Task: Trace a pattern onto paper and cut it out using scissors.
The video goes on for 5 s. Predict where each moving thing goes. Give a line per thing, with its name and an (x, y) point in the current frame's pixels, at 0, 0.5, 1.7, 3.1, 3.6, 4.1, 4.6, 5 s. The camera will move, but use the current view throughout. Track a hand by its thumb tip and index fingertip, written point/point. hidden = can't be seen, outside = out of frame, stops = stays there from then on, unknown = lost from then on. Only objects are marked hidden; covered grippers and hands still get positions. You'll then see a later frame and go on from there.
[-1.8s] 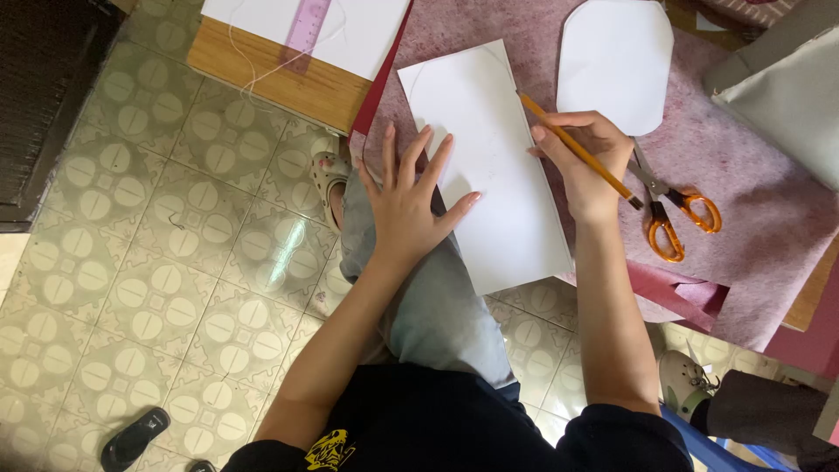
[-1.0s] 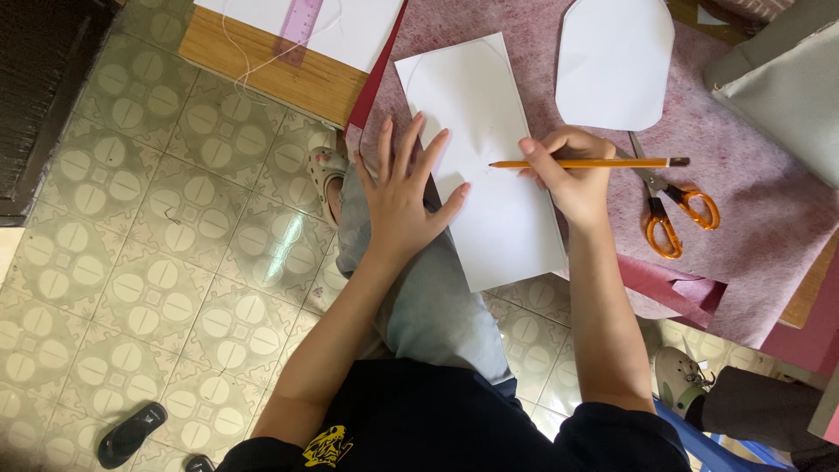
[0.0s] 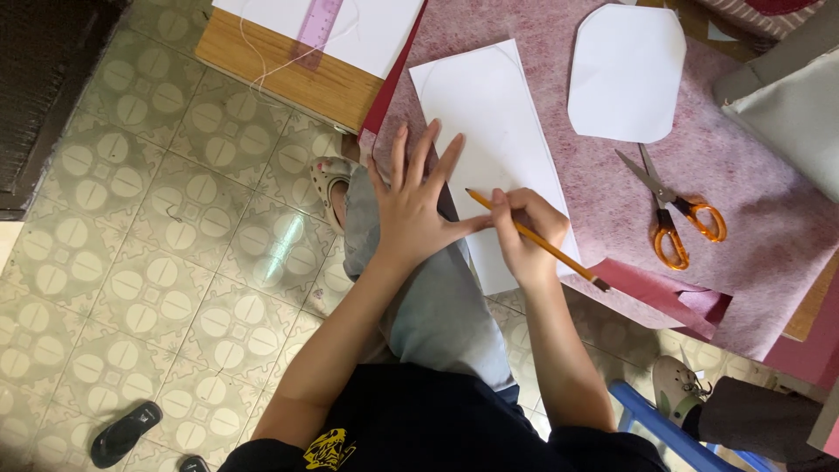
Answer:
orange pencil: (537, 240) (526, 243) (568, 233) (597, 217) (613, 197) (637, 126) (631, 143) (632, 141)
left hand: (498, 221)/(460, 137) (497, 224)/(455, 143) (497, 225)/(455, 147) (497, 223)/(455, 145) (496, 221)/(456, 146) (456, 169)/(441, 118) (546, 239)/(553, 193) (547, 240)/(552, 191)
right hand: (499, 194)/(500, 213) (494, 190)/(495, 219) (546, 180)/(538, 203) (567, 165)/(558, 187) (580, 144)/(568, 168) (582, 92)/(590, 103) (565, 110)/(578, 125) (569, 119)/(578, 147)

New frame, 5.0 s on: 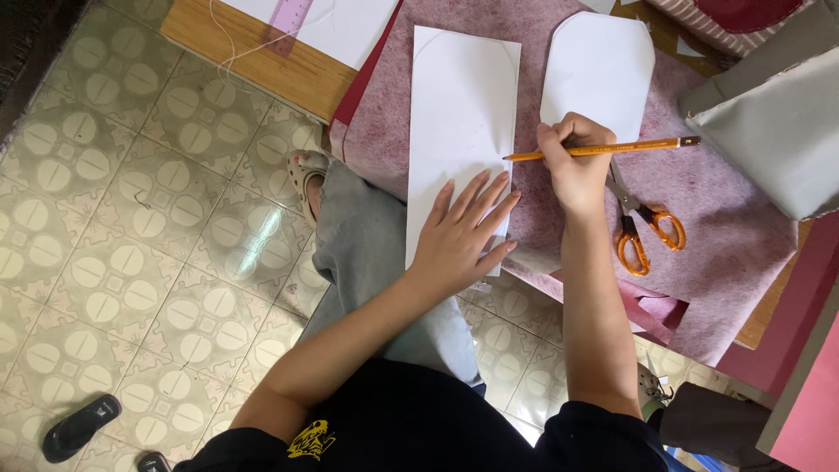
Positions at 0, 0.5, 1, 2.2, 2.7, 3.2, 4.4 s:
orange pencil: (600, 149) (603, 149) (605, 148) (611, 150) (604, 151) (583, 161) (608, 154)
right hand: (541, 124)/(550, 152) (548, 124)/(553, 149) (548, 123)/(552, 146) (553, 121)/(557, 144) (548, 124)/(551, 147) (518, 138)/(530, 164) (555, 121)/(555, 147)

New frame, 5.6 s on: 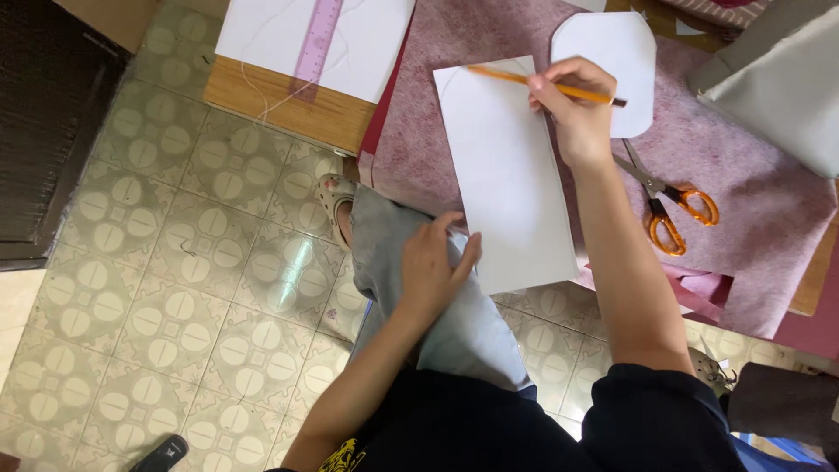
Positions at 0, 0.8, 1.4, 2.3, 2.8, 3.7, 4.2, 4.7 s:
orange pencil: (547, 85) (527, 103) (524, 100) (529, 109) (546, 95) (537, 142) (539, 144) (549, 140)
left hand: (477, 239)/(459, 217) (479, 236)/(463, 255) (475, 237)/(462, 256) (475, 236)/(466, 254) stops
right hand: (531, 77)/(543, 83) (538, 76)/(547, 101) (560, 60)/(534, 102) (571, 57)/(539, 109) (603, 55)/(555, 90) (542, 105)/(530, 145) (544, 105)/(531, 145) (531, 120)/(544, 140)

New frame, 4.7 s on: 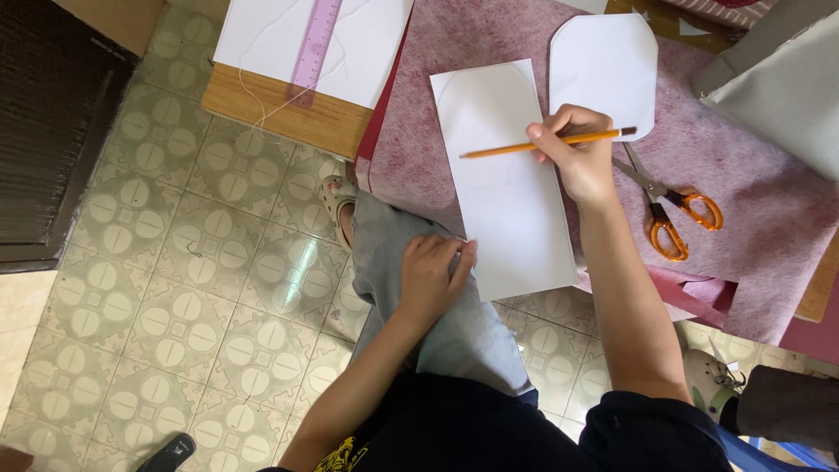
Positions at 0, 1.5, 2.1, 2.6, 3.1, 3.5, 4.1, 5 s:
orange pencil: (548, 143) (537, 151) (541, 154) (541, 153) (543, 112) (530, 118) (534, 128) (536, 136)
right hand: (529, 123)/(543, 143) (519, 124)/(514, 157) (522, 123)/(521, 163) (522, 122)/(520, 160) (535, 89)/(546, 111) (537, 83)/(528, 119) (544, 80)/(523, 132) (550, 83)/(525, 139)

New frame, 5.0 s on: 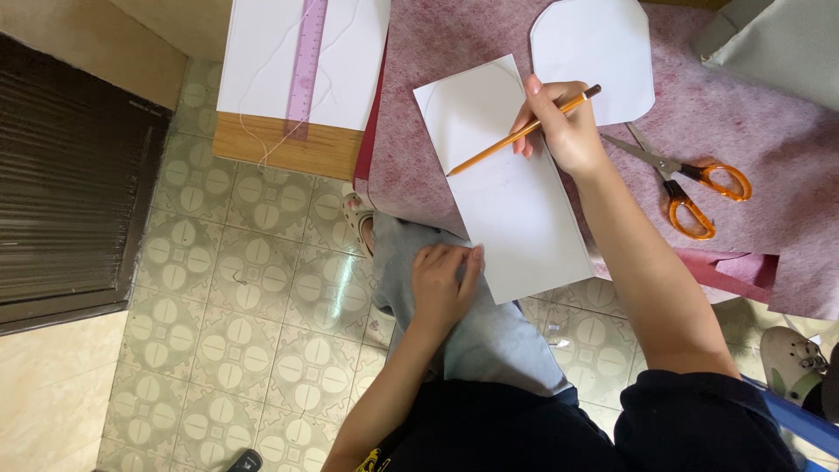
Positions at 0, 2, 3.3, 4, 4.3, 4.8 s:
orange pencil: (523, 132) (501, 129) (507, 134) (505, 131) stops
long rectangular white paper: (503, 178) hidden (487, 170) stops
right hand: (526, 78)/(513, 137) (448, 123)/(470, 132) (438, 122)/(468, 148) stops

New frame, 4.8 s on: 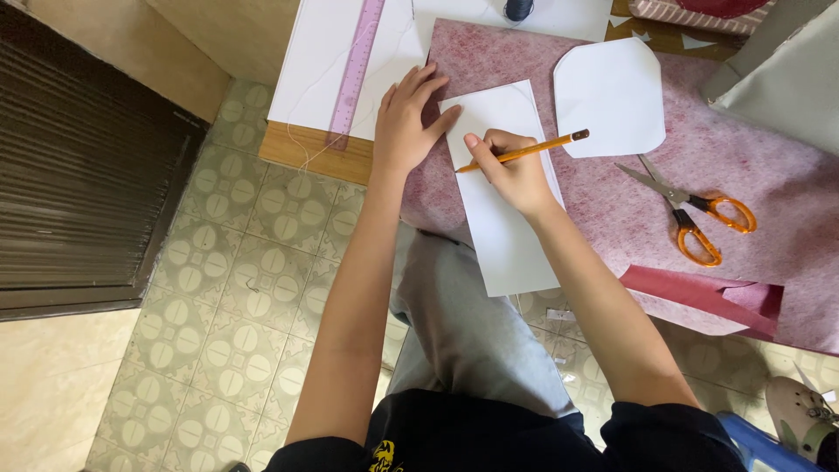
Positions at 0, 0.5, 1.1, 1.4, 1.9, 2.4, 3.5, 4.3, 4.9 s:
orange pencil: (522, 152) (524, 150) (524, 149) (521, 151) (578, 134) (617, 169) (545, 239) (506, 247) (517, 250)
right hand: (469, 138)/(490, 170) (469, 138)/(493, 173) (470, 138)/(493, 173) (470, 139)/(492, 176) (539, 100)/(529, 142) (566, 136)/(572, 144) (513, 212)/(516, 205) (476, 217)/(479, 222) (487, 218)/(489, 222)

